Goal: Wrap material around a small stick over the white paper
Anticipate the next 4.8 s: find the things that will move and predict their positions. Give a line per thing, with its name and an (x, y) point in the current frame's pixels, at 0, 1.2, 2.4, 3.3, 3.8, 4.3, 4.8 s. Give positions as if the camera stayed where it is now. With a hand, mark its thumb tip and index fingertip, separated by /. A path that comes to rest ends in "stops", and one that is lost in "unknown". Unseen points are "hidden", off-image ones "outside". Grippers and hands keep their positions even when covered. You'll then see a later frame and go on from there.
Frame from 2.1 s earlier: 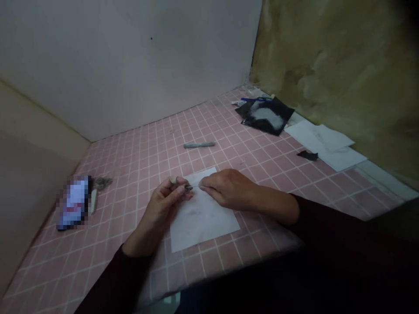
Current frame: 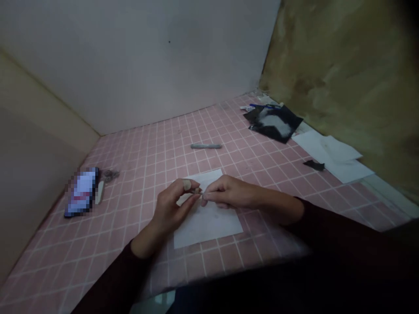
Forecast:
small metal ring: (200, 193) (194, 193) (192, 187) stops
left hand: (198, 197)/(197, 189) (197, 196)/(196, 193) (193, 189)/(193, 189) (195, 190)/(192, 185) stops
right hand: (205, 197)/(206, 207) (207, 195)/(207, 200) (210, 191)/(208, 194) (205, 195)/(206, 203) (205, 197)/(205, 205) (203, 197)/(204, 207) (205, 195)/(206, 203)

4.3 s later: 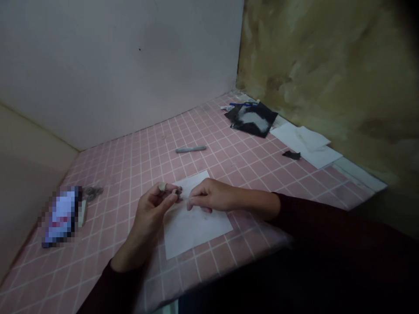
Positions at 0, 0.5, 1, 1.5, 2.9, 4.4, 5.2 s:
left hand: (179, 195)/(176, 189) (180, 196)/(176, 189) (182, 196)/(181, 191) (184, 199)/(182, 196) (178, 195)/(180, 197) (186, 200)/(184, 199) (183, 204)/(181, 195)
right hand: (190, 202)/(193, 211) (192, 200)/(195, 207) (196, 198)/(199, 204) (195, 198)/(197, 203) (194, 196)/(191, 197) (196, 198)/(197, 204) (191, 203)/(193, 213)

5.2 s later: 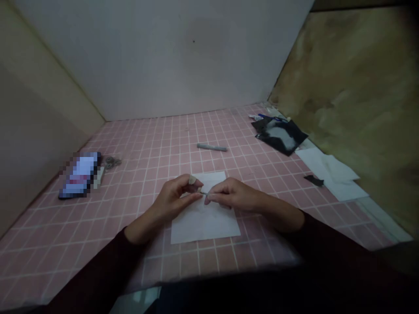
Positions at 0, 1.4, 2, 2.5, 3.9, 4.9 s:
left hand: (203, 196)/(202, 187) (202, 193)/(200, 188) (199, 189)/(197, 182) (200, 186)/(200, 184) (201, 197)/(201, 192) (197, 188)/(196, 186)
right hand: (210, 197)/(208, 207) (212, 193)/(207, 195) (216, 191)/(208, 191) (217, 188)/(210, 188) (207, 199)/(211, 209) (212, 191)/(206, 191)

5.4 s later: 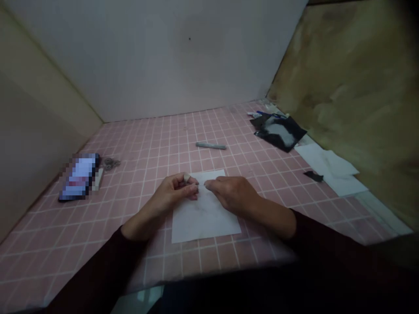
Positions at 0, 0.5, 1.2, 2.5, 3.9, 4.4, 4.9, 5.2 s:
small metal ring: (196, 184) (197, 188) (189, 178) (193, 184) (196, 190) (197, 189) (201, 186) (198, 191)
red-handled needle file: hidden hidden (218, 172) (239, 177) stops
left hand: (198, 188)/(197, 185) (201, 186)/(196, 191) (190, 182)/(185, 173) (192, 180)/(194, 182) (212, 236)/(208, 228) (218, 245)/(209, 230) (218, 238)/(210, 224) (218, 246)/(207, 233)
right hand: (213, 190)/(207, 191) (215, 190)/(209, 191) (219, 174)/(219, 180) (195, 191)/(191, 179) (201, 196)/(193, 188) (203, 194)/(193, 187) (203, 194)/(196, 187) (203, 196)/(191, 192)

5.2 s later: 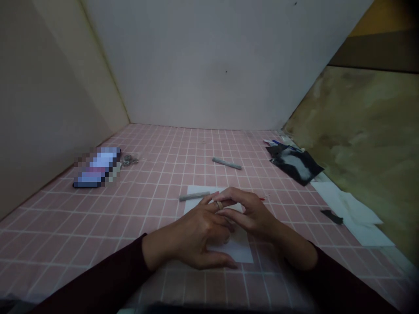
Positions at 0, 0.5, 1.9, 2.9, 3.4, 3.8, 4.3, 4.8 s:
small metal ring: (219, 205) (218, 206) (218, 203) (217, 199) (217, 203) (222, 202) (221, 200) (231, 186)
left hand: (236, 271)/(223, 253) (236, 268)/(223, 252) (220, 209)/(218, 202) (217, 206)/(220, 198) (219, 209)/(220, 202) (218, 208)/(217, 200) (213, 200)/(210, 192) (202, 182)/(201, 183)
right hand: (223, 212)/(214, 204) (221, 212)/(215, 205) (227, 196)/(215, 197) (226, 195)/(218, 189) (218, 203)/(219, 205) (222, 202)/(219, 201) (223, 201)/(222, 203) (232, 188)/(233, 190)

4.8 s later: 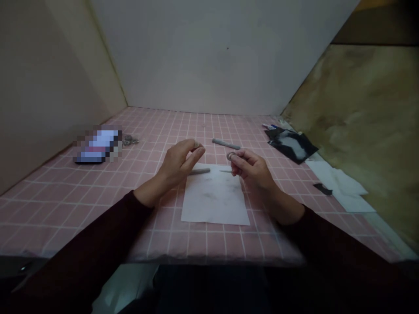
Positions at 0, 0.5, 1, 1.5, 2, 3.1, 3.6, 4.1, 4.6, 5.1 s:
small metal ring: (230, 156) (235, 153) (246, 148) (252, 150) hidden hidden hidden hidden hidden hidden
red-handled needle file: (229, 172) (229, 172) (229, 172) (229, 172) (234, 160) (252, 156) (252, 156) (252, 156) hidden hidden
grey sandpaper-wrapped round stick: (198, 171) (200, 173) (199, 171) (200, 162) (197, 158) (193, 146) (220, 151) (214, 167) (215, 163) (220, 160)
grey flat sanding stick: (227, 144) (227, 144) (227, 144) (227, 144) (227, 144) (225, 143) (236, 137) (243, 144) stops
left hand: (203, 151)/(202, 155) (198, 167)/(196, 165) (193, 171)/(191, 173) (193, 166)/(192, 167) (194, 163)/(191, 165) (194, 147)/(192, 146) (217, 157)/(218, 155) (209, 169)/(211, 168) (209, 163)/(207, 162) (216, 162)/(214, 164)
right hand: (231, 158)/(233, 161) (237, 154)/(239, 157) (247, 147)/(247, 149) (252, 151)/(249, 147) (248, 171)/(247, 170) (235, 149)/(234, 146) (244, 145)/(246, 148) (252, 154)/(255, 157) stops

